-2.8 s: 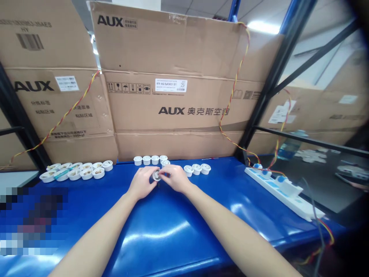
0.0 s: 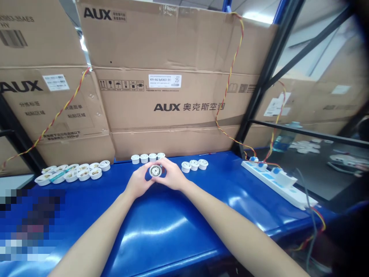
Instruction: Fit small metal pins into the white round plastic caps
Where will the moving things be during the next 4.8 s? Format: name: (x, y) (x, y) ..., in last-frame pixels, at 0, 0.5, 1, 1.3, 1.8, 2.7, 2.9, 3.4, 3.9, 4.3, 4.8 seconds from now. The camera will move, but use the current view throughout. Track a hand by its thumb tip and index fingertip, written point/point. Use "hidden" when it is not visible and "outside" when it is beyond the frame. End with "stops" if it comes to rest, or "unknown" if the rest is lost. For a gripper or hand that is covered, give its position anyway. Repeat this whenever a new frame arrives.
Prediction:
white round plastic cap: (156, 171) (175, 167) (184, 166) stops
white round plastic cap: (163, 161) (163, 161) (154, 167) (148, 172) (147, 172) (149, 176) (148, 175) (147, 171) (153, 171) (154, 171) (156, 170)
left hand: (156, 177)/(155, 164) (155, 174)/(154, 163) (147, 174)/(151, 166) (148, 175)/(152, 168) (149, 176)/(153, 168) (156, 173)/(156, 175) (156, 172)/(155, 175) (150, 176)/(149, 167) (154, 174)/(156, 166) stops
right hand: (153, 179)/(153, 166) (172, 170)/(174, 165) (161, 177)/(155, 163) (161, 182)/(159, 180) (158, 183)/(157, 184) (156, 174)/(156, 176) (156, 173)/(155, 174) (158, 170)/(158, 171) (157, 170)/(156, 171) (156, 171)/(158, 170) (151, 178)/(155, 167)

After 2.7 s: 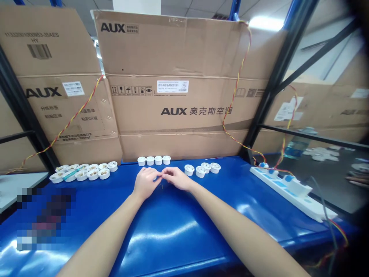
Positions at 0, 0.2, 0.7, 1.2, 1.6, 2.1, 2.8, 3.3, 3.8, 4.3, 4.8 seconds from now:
white round plastic cap: (155, 178) (154, 177) (153, 173) (159, 173) (160, 173) (163, 172) (181, 168) (189, 168) stops
white round plastic cap: (167, 159) (167, 159) (167, 159) (167, 159) (167, 159) (167, 159) (167, 159) (165, 159) (150, 173) (151, 172) (151, 177)
left hand: (162, 175)/(162, 177) (162, 174)/(161, 177) (155, 178)/(154, 169) (159, 176)/(162, 168) (161, 176)/(163, 170) (160, 177)/(163, 169) (157, 173)/(155, 164) (148, 173)/(152, 172) (151, 176)/(158, 170) (152, 175)/(156, 170) (157, 176)/(160, 174)
right hand: (162, 176)/(161, 178) (162, 175)/(161, 176) (164, 172)/(163, 174) (163, 173)/(161, 173) (162, 173)/(164, 173) (157, 180)/(161, 170) (178, 167)/(179, 167) (171, 169)/(166, 157) (167, 176)/(163, 170) (158, 184)/(158, 186) (159, 173)/(160, 177)

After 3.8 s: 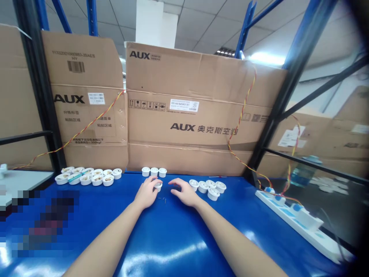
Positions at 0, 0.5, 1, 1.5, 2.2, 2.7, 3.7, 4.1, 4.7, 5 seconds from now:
white round plastic cap: (157, 185) (158, 184) (158, 189) (157, 189) (157, 185) (161, 186) (163, 189) (163, 187) (167, 182) (181, 183)
left hand: (155, 188)/(163, 183) (156, 187)/(161, 183) (162, 189)/(165, 187) (163, 186)/(162, 188) (160, 189)/(156, 179) (161, 192)/(166, 182) (165, 196)/(168, 185) (167, 193)/(166, 183) (156, 186)/(157, 176) (152, 182)/(146, 170)
right hand: (172, 190)/(167, 184) (161, 197)/(161, 199) (164, 187)/(164, 190) (164, 185)/(164, 189) (166, 183)/(166, 187) (166, 183)/(165, 184) (163, 187)/(164, 183) (164, 188)/(163, 181) (164, 188)/(165, 176) (178, 185)/(180, 181)

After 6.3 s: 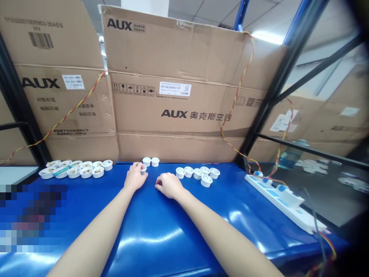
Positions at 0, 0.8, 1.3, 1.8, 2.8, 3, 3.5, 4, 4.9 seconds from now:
white round plastic cap: (142, 168) (152, 174) (152, 174) (154, 176) (152, 172) (155, 172) (157, 174) (159, 173) (172, 170)
left hand: (146, 173)/(144, 171) (154, 178)/(156, 171) (155, 179)/(157, 172) (159, 177)/(160, 179) (154, 177)/(154, 166) (154, 176)/(158, 167) (156, 179)/(160, 169) (159, 179)/(161, 167) (148, 171)/(151, 165)
right hand: (157, 186)/(157, 187) (158, 184)/(157, 186) (158, 182)/(159, 185) (160, 176)/(158, 180) (160, 174)/(159, 177) (159, 172)/(160, 174) (160, 173)/(160, 174) (157, 176)/(160, 170) (170, 172)/(169, 167)

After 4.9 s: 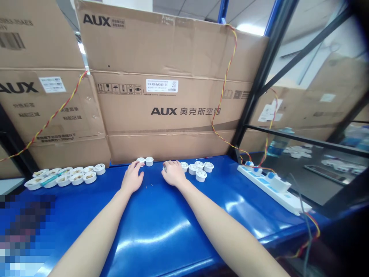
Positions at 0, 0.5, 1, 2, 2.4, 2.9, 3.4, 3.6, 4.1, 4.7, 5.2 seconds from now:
white round plastic cap: (149, 161) (149, 161) (147, 167) (142, 172) (147, 173) (149, 175) (149, 175) (150, 175) (151, 176) (151, 177) (153, 177)
left hand: (142, 171)/(144, 165) (149, 170)/(151, 159) (143, 176)/(147, 168) (143, 175)/(143, 175) (146, 177)/(150, 170) (147, 181)/(154, 172) (148, 181)/(153, 169) (148, 182)/(154, 170) (148, 182)/(154, 170) (148, 183)/(155, 172) (149, 184)/(156, 173)
right hand: (164, 170)/(163, 165) (153, 179)/(147, 173) (154, 185)/(148, 184) (154, 185)/(153, 185) (154, 172)/(155, 174) (151, 177)/(152, 177) (152, 174)/(152, 174) (152, 175)/(152, 175) (151, 177)/(153, 174) (149, 183)/(153, 174) (151, 182)/(153, 173)

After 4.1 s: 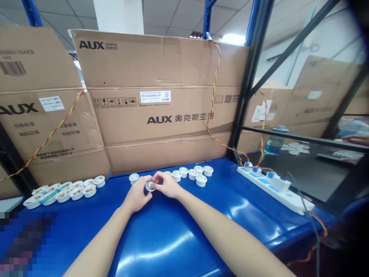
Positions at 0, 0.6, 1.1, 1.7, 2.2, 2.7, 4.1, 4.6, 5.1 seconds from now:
white round plastic cap: (150, 185) (151, 186) (153, 186) (157, 183) (161, 178) stops
white round plastic cap: (134, 178) (134, 178) (134, 178) (136, 180) (138, 181) (140, 184) hidden hidden (142, 184)
left hand: (149, 191)/(154, 179) (148, 193)/(155, 181) (149, 193)/(156, 182) (146, 184)/(147, 181) (144, 185)/(145, 180) (143, 185)/(146, 183) (149, 186)/(151, 187) (149, 184)/(150, 186) (144, 186)/(145, 184)
right hand: (151, 186)/(154, 183) (150, 193)/(154, 183) (151, 192)/(153, 183) (153, 186)/(154, 178) (157, 181)/(156, 178) (148, 200)/(145, 196) (151, 184)/(151, 187) (151, 183)/(150, 186) (151, 190)/(149, 191)

